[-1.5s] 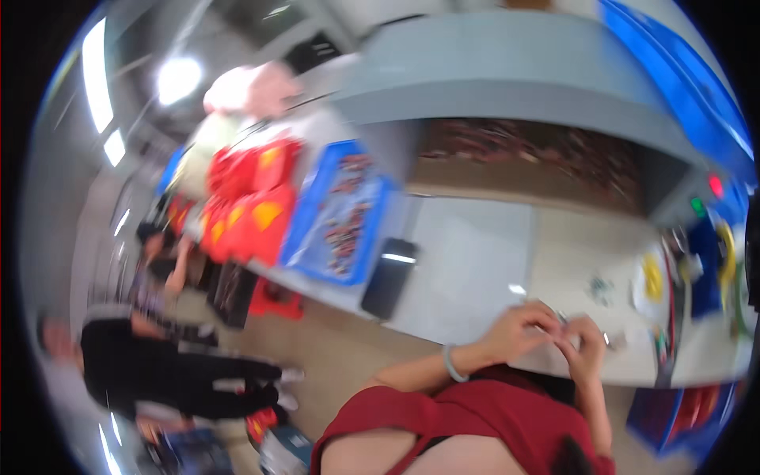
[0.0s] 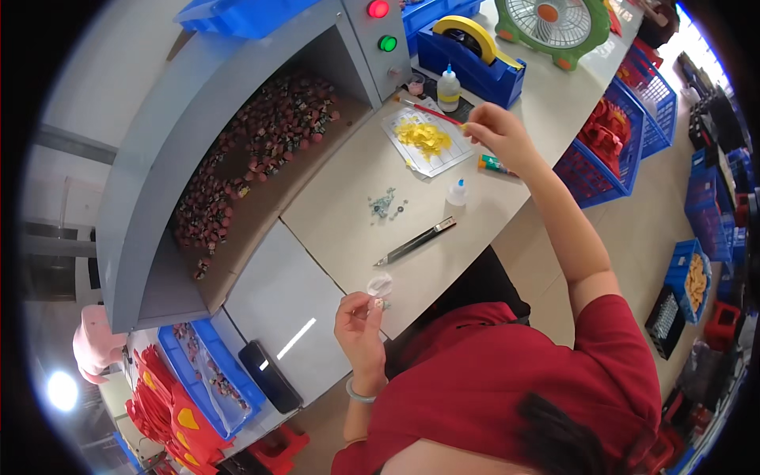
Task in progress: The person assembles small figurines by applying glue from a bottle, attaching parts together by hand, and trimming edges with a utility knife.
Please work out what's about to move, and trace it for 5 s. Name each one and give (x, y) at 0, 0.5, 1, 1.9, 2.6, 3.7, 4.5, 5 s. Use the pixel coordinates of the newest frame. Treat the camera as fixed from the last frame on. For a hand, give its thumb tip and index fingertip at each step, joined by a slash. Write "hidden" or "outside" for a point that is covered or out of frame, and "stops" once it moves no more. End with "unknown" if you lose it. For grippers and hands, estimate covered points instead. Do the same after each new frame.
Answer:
small figurine with pink hair and teal body: (376, 304) (347, 291) (356, 289) (379, 295) (375, 289) (381, 306) stops
left hand: (375, 306)/(363, 297) (334, 296)/(332, 280) (343, 293)/(343, 274) (361, 300)/(355, 288) (366, 299)/(375, 277) (381, 315)/(373, 296) (382, 323)/(370, 303) (390, 317)/(375, 298)
right hand: (472, 120)/(475, 122) (432, 128)/(440, 125) (491, 190)/(490, 185) (383, 316)/(368, 285) (377, 306)/(361, 283) (389, 305)/(384, 297) (388, 312)/(381, 302) (395, 310)/(385, 300)

